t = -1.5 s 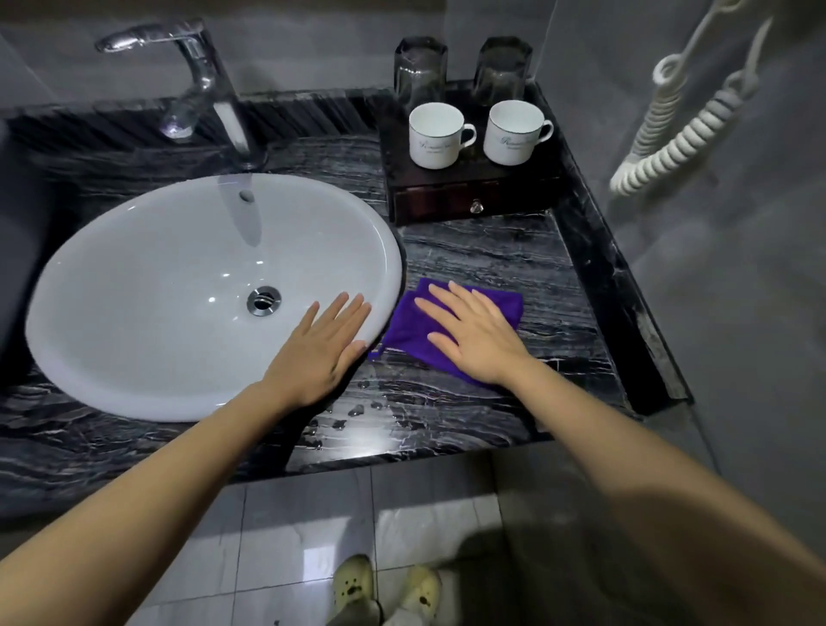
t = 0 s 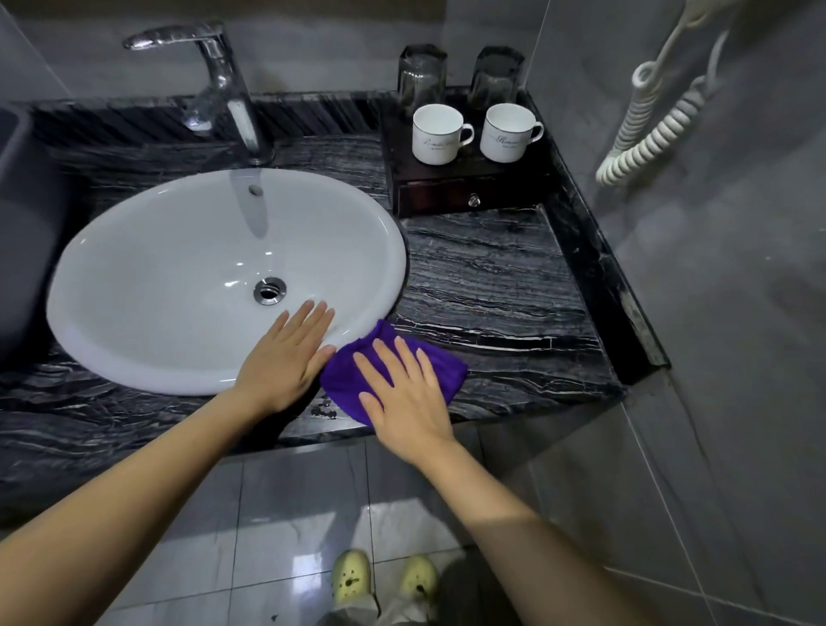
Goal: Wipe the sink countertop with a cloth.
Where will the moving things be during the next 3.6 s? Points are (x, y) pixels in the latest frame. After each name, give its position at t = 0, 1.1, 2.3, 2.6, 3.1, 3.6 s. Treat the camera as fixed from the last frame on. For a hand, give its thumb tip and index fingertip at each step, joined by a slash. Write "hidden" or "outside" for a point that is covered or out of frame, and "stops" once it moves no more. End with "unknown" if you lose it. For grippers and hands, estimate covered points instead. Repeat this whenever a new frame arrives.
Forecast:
purple cloth: (392, 374) (462, 367) (318, 393) (270, 410) (182, 442) (193, 435)
left hand: (332, 348)/(327, 308) (335, 345)/(325, 305) (233, 362)/(246, 315) (169, 375)/(186, 326) (130, 420)/(150, 392) (162, 476)/(163, 432)
right hand: (367, 395)/(365, 364) (423, 367)/(448, 350) (272, 398)/(331, 380) (215, 412)/(286, 393) (193, 440)/(211, 388) (246, 478)/(218, 425)

